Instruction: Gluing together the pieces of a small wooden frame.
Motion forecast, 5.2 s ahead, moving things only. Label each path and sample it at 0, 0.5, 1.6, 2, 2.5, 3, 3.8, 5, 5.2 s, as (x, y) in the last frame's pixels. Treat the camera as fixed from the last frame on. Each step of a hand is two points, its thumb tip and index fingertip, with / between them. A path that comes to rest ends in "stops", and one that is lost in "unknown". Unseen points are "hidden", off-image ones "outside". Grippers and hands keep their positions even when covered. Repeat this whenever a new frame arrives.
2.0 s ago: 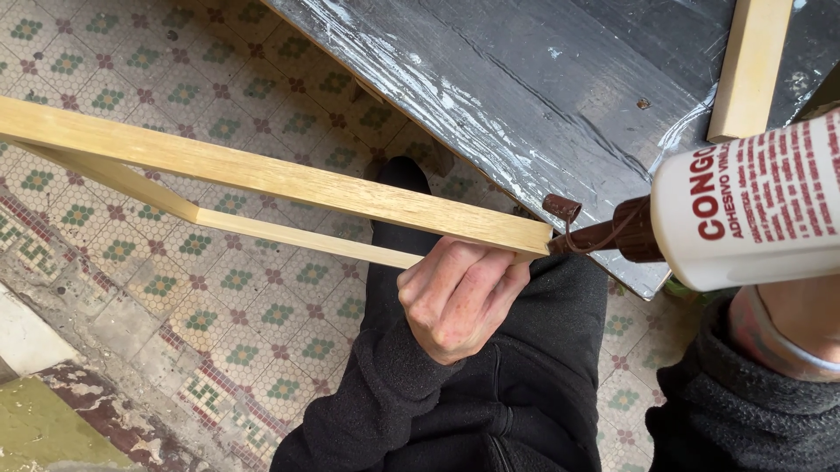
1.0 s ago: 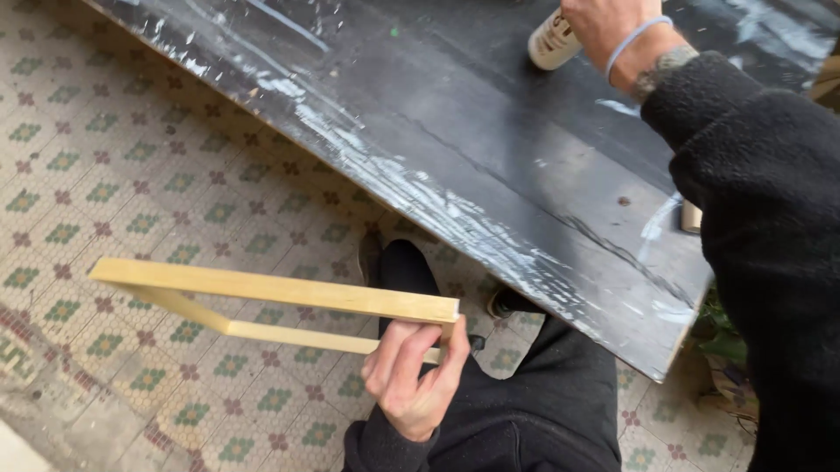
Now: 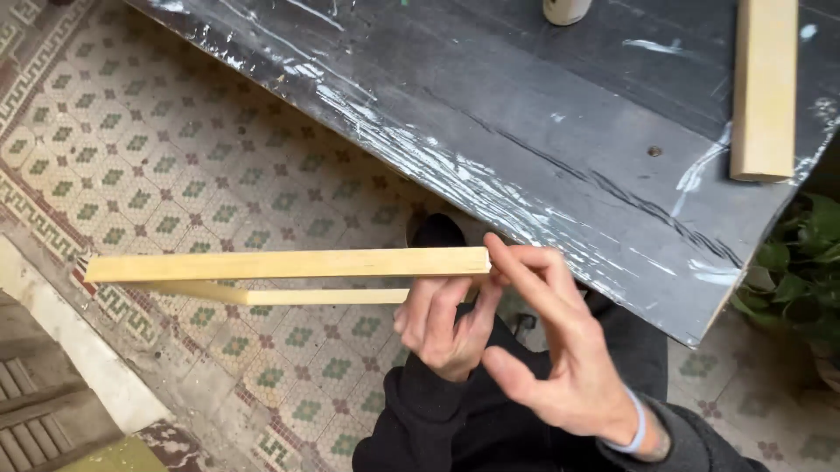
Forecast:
rectangular light wooden frame: (299, 275) (301, 271) (338, 273) (337, 275) (341, 272) (349, 270) (302, 267) (311, 334) (314, 331)
left hand: (487, 261)/(470, 260) (496, 263)/(485, 264) (537, 319)/(523, 323) (539, 321)/(528, 319) (538, 321)/(524, 324) (542, 322)/(526, 320) (525, 289)/(525, 271) (450, 324)/(425, 283) (460, 322)/(435, 281)
right hand: (485, 355)/(496, 239) (545, 364)/(539, 278) (603, 421)/(574, 324) (567, 426)/(561, 297) (653, 414)/(575, 285) (650, 444)/(565, 323) (483, 318)/(525, 218) (505, 414)/(448, 288) (511, 421)/(443, 292)

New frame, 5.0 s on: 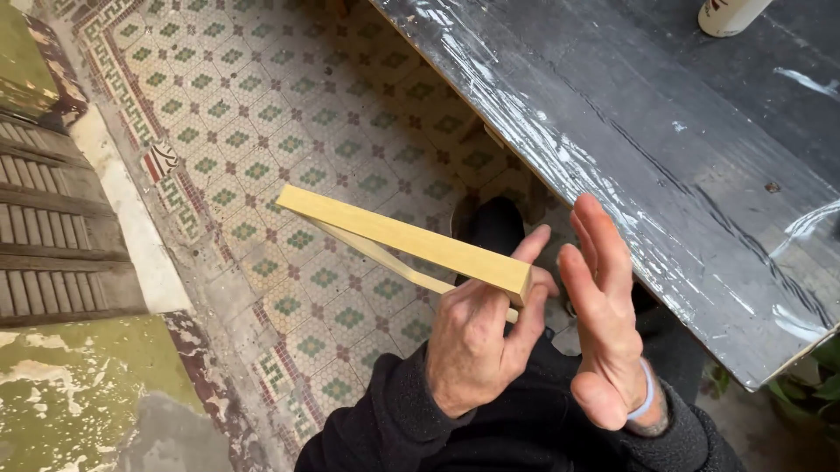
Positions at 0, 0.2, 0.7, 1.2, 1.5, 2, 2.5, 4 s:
rectangular light wooden frame: (404, 253) (408, 252) (322, 156) (346, 274) (383, 288) (391, 291) (400, 295) (399, 291)
left hand: (541, 290)/(535, 241) (550, 291)/(543, 243) (353, 197)/(338, 191) (477, 294)/(445, 248) (507, 321)/(495, 258) (517, 326)/(506, 260) (515, 330)/(510, 263) (519, 345)/(505, 281)
right hand: (591, 383)/(566, 250) (596, 392)/(559, 252) (651, 349)/(581, 242) (653, 380)/(557, 283) (641, 403)/(547, 295) (612, 407)/(532, 310) (691, 452)/(570, 334) (659, 459)/(572, 322)

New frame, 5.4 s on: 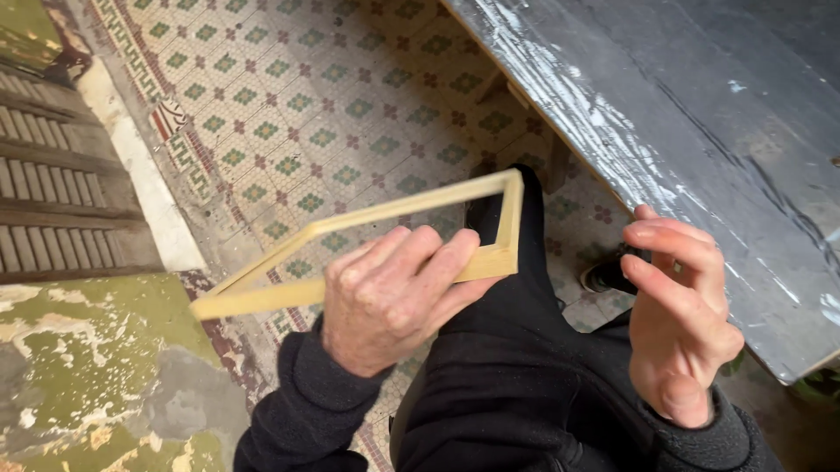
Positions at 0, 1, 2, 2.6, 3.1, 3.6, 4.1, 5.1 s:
rectangular light wooden frame: (367, 249) (340, 179) (507, 244) (357, 205) (370, 237) (379, 245) (371, 237) (384, 236)
left hand: (488, 282)/(472, 237) (485, 258)/(478, 241) (405, 201)/(445, 180) (500, 244)/(488, 210) (543, 281)/(535, 235) (554, 297)/(541, 244) (549, 296)/(549, 244) (559, 302)/(565, 253)
right hand: (687, 395)/(626, 267) (589, 339)/(594, 251) (496, 267)/(586, 185) (569, 323)/(604, 257) (607, 384)/(569, 250) (572, 390)/(545, 254) (568, 389)/(552, 269) (715, 432)/(594, 306)

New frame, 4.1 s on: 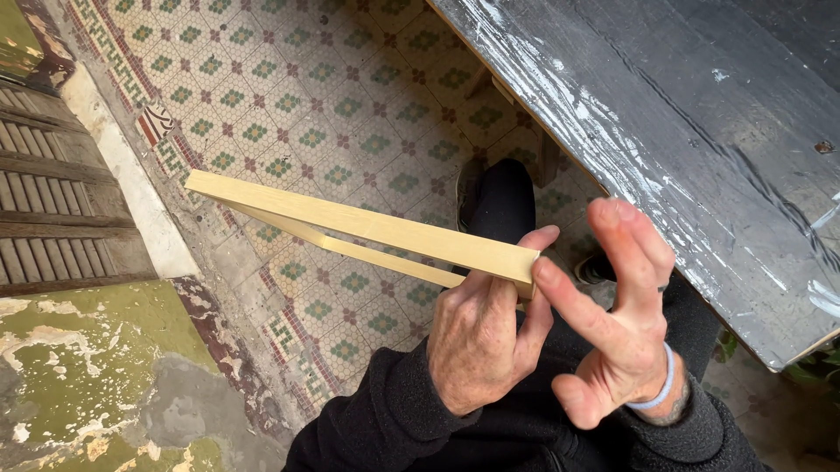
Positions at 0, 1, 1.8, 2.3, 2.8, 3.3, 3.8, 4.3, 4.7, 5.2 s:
rectangular light wooden frame: (361, 237) (374, 236) (396, 241) (288, 200) (399, 232) (356, 250) (387, 249) (394, 245) (410, 245) (409, 245)
left hand: (542, 292)/(541, 239) (553, 297)/(557, 248) (549, 302)/(543, 275) (523, 259)/(540, 215) (437, 278)/(416, 183) (512, 252)/(511, 212) (541, 277)/(539, 233) (544, 278)/(537, 250) (549, 291)/(549, 260) (553, 288)/(547, 271)
right hand: (562, 385)/(544, 265) (709, 427)/(587, 301) (593, 370)/(651, 238) (499, 303)/(602, 193) (473, 294)/(547, 155) (629, 373)/(573, 223) (622, 409)/(552, 237) (612, 441)/(546, 285) (656, 419)/(553, 248) (701, 457)/(579, 312)

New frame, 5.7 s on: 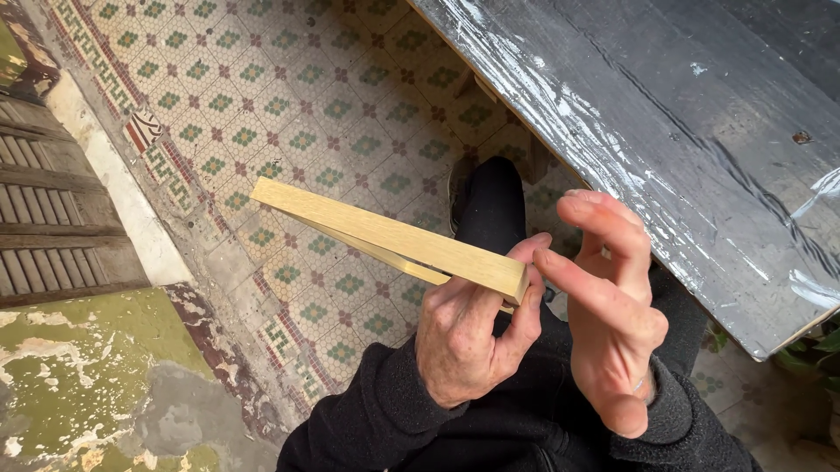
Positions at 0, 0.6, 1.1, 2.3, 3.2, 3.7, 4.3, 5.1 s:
rectangular light wooden frame: (390, 244) (391, 244) (380, 244) (407, 244) (428, 241) (349, 236) (373, 175) (630, 130)
left hand: (536, 281)/(534, 245) (537, 285)/(532, 252) (529, 276)/(526, 243) (541, 298)/(536, 274) (551, 318)/(551, 292) (509, 269)/(529, 223) (519, 265)/(560, 230) (623, 243)/(683, 230)
right hand: (651, 427)/(551, 259) (639, 430)/(544, 256) (662, 434)/(561, 260) (595, 417)/(599, 257) (572, 256)/(644, 109) (700, 309)/(647, 201) (699, 399)/(631, 326) (680, 462)/(650, 359)

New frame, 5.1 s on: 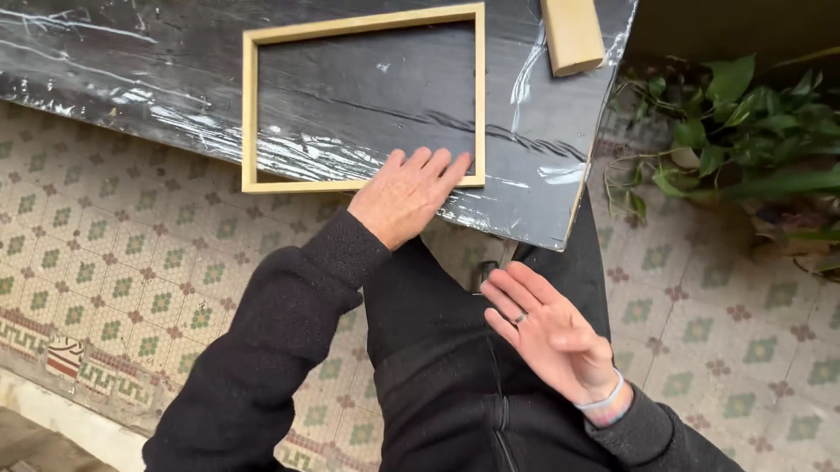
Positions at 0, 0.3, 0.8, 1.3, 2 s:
left hand: (434, 185)/(464, 145) (413, 266)/(412, 168) (231, 344)/(261, 198) (231, 306)/(259, 176) (311, 350)/(366, 229)
right hand: (558, 333)/(511, 261) (449, 351)/(443, 249) (339, 410)/(312, 237) (363, 387)/(333, 252) (367, 221)/(365, 161)

